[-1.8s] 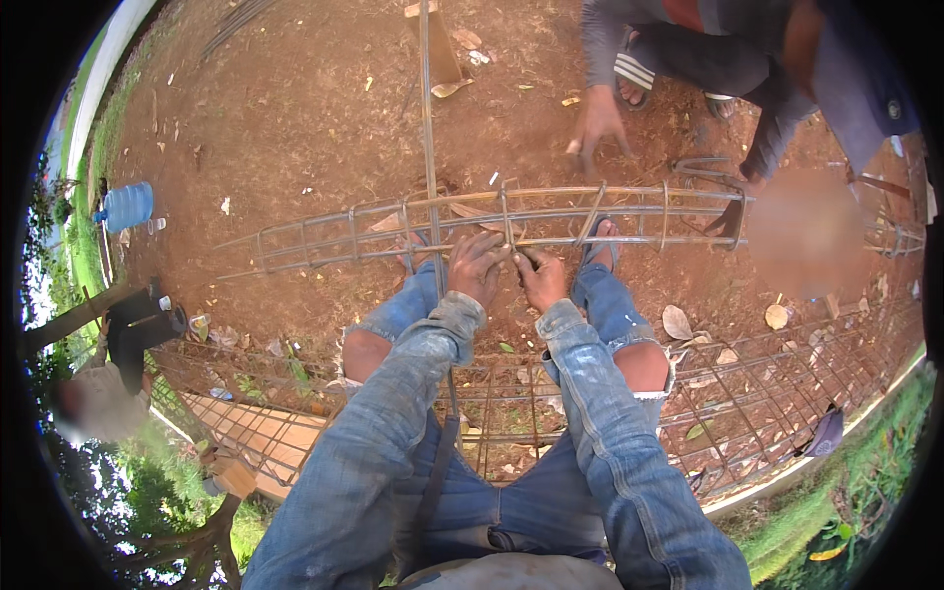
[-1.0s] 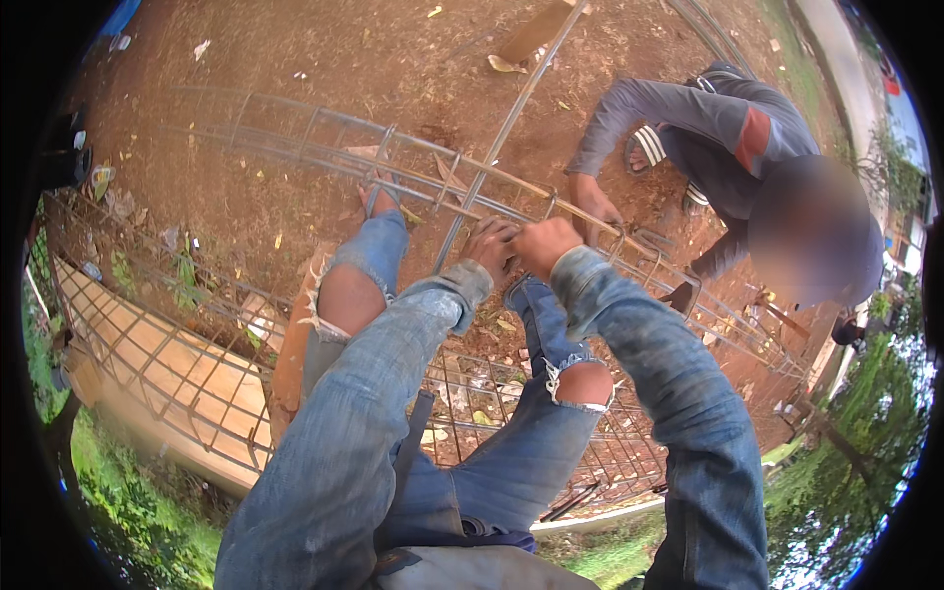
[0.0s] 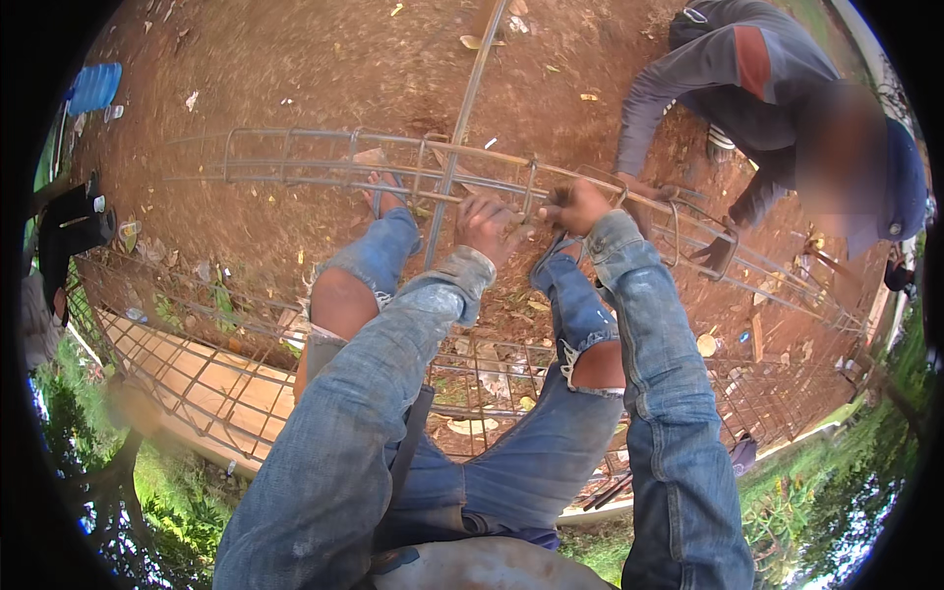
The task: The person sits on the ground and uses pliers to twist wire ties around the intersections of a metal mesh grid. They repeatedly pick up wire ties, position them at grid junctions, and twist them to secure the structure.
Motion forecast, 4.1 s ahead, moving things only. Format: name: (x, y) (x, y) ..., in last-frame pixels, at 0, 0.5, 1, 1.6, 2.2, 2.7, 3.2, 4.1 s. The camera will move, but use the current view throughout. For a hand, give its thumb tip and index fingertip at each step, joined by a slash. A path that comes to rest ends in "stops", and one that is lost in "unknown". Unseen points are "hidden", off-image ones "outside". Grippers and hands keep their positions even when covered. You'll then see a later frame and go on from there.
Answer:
metal pliers with dark and orange handles: (608, 493) (608, 493) (608, 493) (608, 493) (645, 480) (582, 347) (542, 282) (513, 279)
thin tie wire: (533, 218) (524, 222) (497, 225) hidden hidden hidden hidden hidden
left hand: (527, 231)/(520, 219) (526, 228)/(523, 215) (502, 220)/(506, 208) (427, 287)/(428, 264) (483, 390)/(478, 363) (570, 322)/(572, 313) (589, 270)/(604, 281) (580, 261)/(574, 261)
right hand: (541, 211)/(549, 212) (529, 226)/(536, 235) (500, 238)/(493, 236) (660, 415)/(677, 405) (622, 470)/(635, 463) (604, 360)/(609, 342) (587, 308)/(587, 295) (581, 328)/(600, 279)

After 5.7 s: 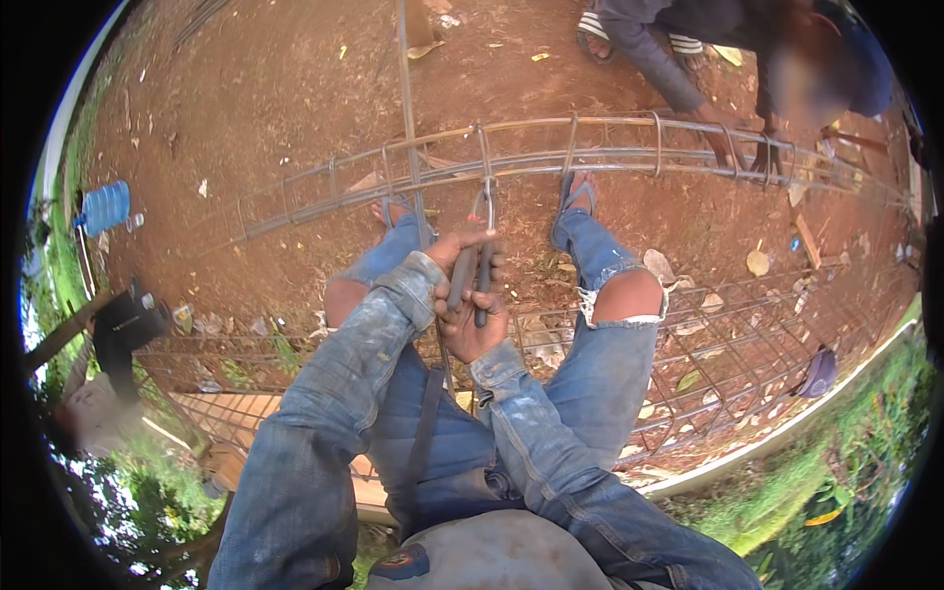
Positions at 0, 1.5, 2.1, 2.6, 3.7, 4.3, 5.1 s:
metal pliers with dark and orange handles: (481, 251) (514, 219) (479, 230) (489, 216) (522, 449) (535, 552) (646, 549)
left hand: (492, 230)/(501, 246) (548, 219)/(545, 233) (487, 231)/(474, 232) (523, 232)/(494, 240) (444, 379)/(420, 341) (525, 548)/(534, 546) (354, 413)/(376, 419)
right hand: (484, 292)/(458, 289) (540, 274)/(553, 249) (459, 287)/(455, 279) (493, 287)/(478, 285) (524, 460)/(512, 450) (580, 552)/(564, 543) (605, 524)/(589, 503)

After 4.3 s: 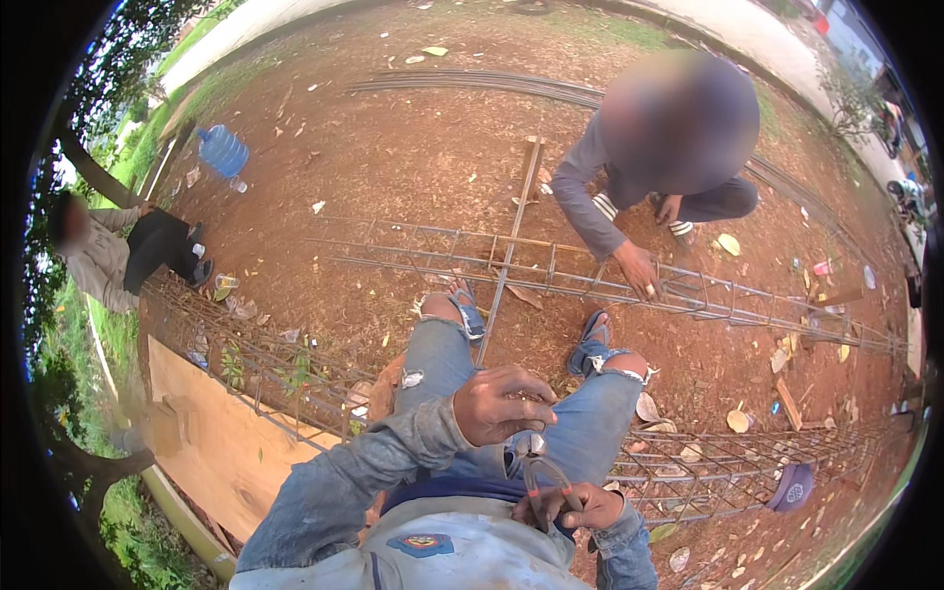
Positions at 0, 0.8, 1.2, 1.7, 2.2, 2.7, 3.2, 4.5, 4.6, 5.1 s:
metal pliers with dark and orange handles: (538, 475) (623, 425) (710, 481) (701, 502) stops
thin tie wire: hidden hidden hidden (538, 394) (520, 395) (519, 396) (494, 394) (515, 388) (513, 390) (506, 385)
left hand: (544, 426)/(556, 417) (445, 316)/(454, 329) (469, 360)/(480, 370) (535, 387)/(545, 386) (480, 354)/(495, 352) (515, 368)/(522, 368) (453, 324)/(464, 321) (478, 319)/(494, 320) (477, 324)/(494, 326) (469, 315)/(485, 309)
right hand: (571, 522)/(551, 523) (601, 484)/(584, 473) (686, 496)/(711, 482) (610, 444)/(619, 430) (568, 413)/(561, 403) (514, 423)/(523, 413) (540, 450)/(534, 438) (550, 428)/(547, 409) (548, 433)/(539, 413) (542, 430)/(530, 414)

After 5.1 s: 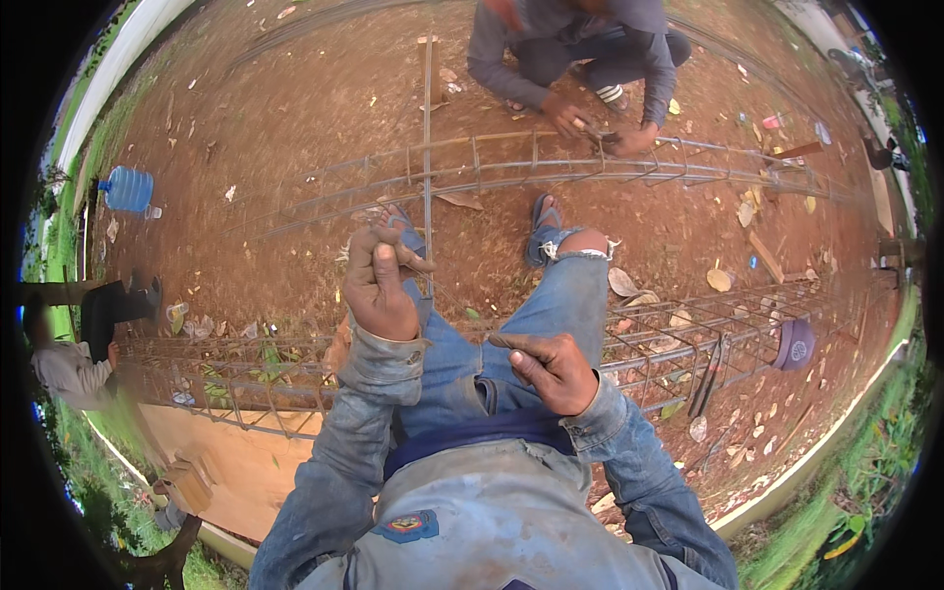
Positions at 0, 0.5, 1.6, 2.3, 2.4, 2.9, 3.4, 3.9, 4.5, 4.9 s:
thin tie wire: (454, 313) (439, 291) (523, 325) (510, 266) (520, 246) (598, 178) (581, 215) (606, 259) (572, 234) (522, 183)
left hand: (384, 248)/(400, 235) (386, 261)/(397, 255) (499, 337)/(501, 327) (485, 234)/(493, 233) (496, 216)/(503, 219) (557, 159)/(567, 164) (545, 204)/(553, 205) (582, 247)/(588, 247) (554, 201)/(554, 202) (522, 183)/(516, 170)
right hand: (513, 351)/(495, 335) (476, 313)/(466, 303) (543, 328)/(533, 318) (535, 285)/(529, 275) (544, 264)/(538, 261) (629, 194)/(625, 203) (608, 216)/(601, 217) (630, 276)/(622, 265) (581, 246)/(573, 238) (587, 244)/(582, 244)

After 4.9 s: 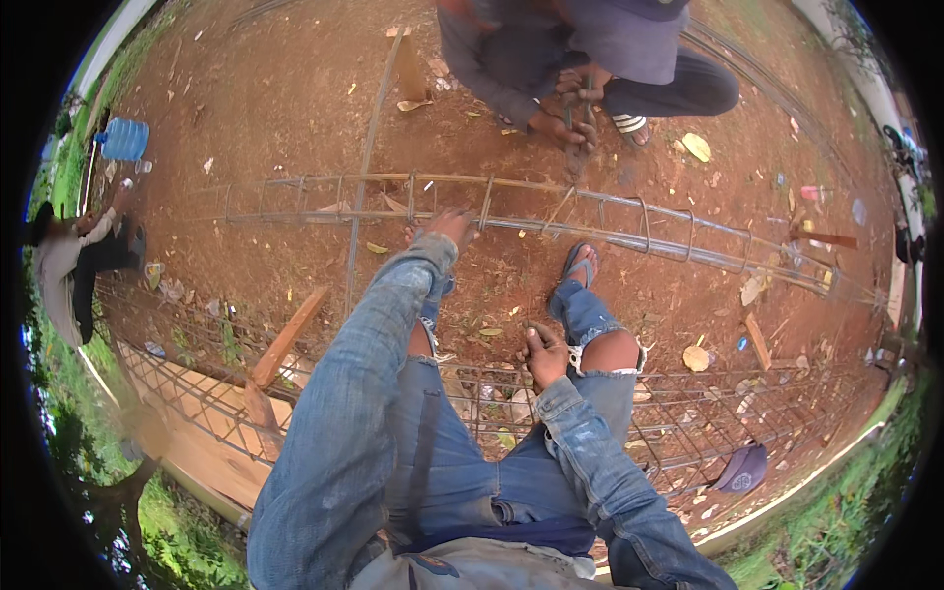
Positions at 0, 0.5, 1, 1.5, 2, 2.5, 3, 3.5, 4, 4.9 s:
thin tie wire: (478, 233) (493, 242) (489, 237) (486, 237) (490, 241) (492, 241) (492, 238) (487, 237) (489, 236) (500, 240)
left hand: (476, 234)/(474, 215) (493, 240)/(485, 223) (486, 239)/(491, 215) (488, 240)/(493, 224) (478, 242)/(485, 219) (483, 238)/(479, 210) (486, 218)/(487, 212) (469, 244)/(477, 222) (475, 250)/(486, 217) (490, 234)/(485, 227)
right hand: (528, 330)/(525, 325) (513, 273)/(513, 268) (493, 239)/(491, 238) (487, 242)/(491, 241) (492, 247)/(493, 241) (492, 245)/(495, 243) (491, 246)/(494, 241) (489, 245)/(490, 241) (479, 265)/(485, 265) (508, 244)/(514, 245)

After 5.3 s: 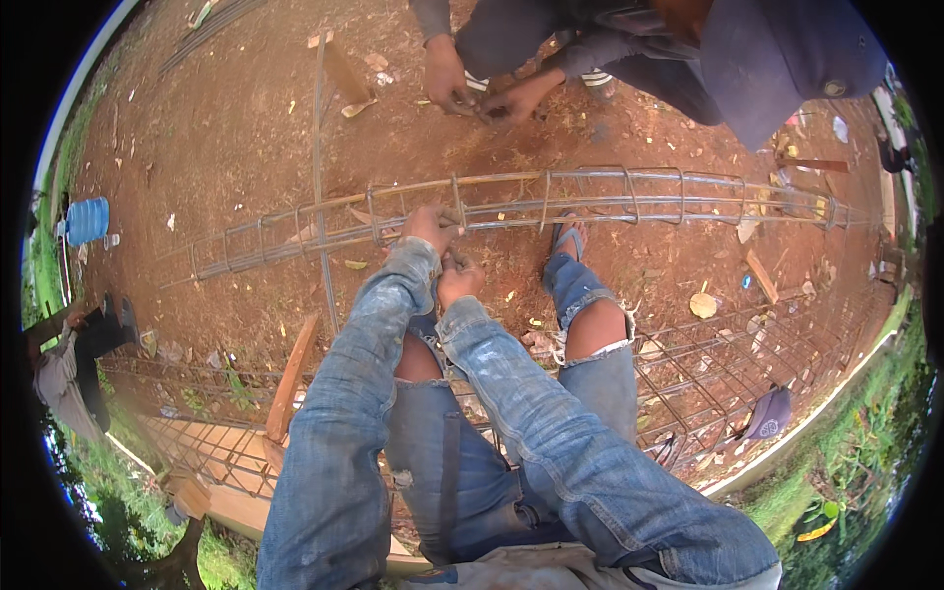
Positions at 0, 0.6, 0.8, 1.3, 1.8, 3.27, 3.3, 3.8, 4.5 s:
metal pliers with dark and orange handles: (664, 450) (649, 454) (653, 443) (670, 407) (514, 267) (493, 272) (491, 273) (490, 270) (694, 449)
thin tie wire: (453, 245) (441, 264) (458, 289) (489, 273) (502, 233) (488, 235) (487, 235) (470, 231) (461, 229)
left hand: (459, 230)/(456, 221) (450, 274)/(447, 261) (476, 298)/(468, 283) (511, 280)/(504, 272) (518, 230)/(532, 231) (499, 226)/(517, 232) (502, 226)/(520, 234) (462, 227)/(480, 228) (459, 227)/(456, 222)
right hand: (441, 256)/(445, 248) (654, 456)/(682, 442) (627, 461)/(649, 443) (663, 431)/(677, 396) (541, 329)/(563, 235) (520, 267)/(509, 270) (521, 264)/(502, 276) (547, 291)/(528, 255) (733, 484)/(726, 477)

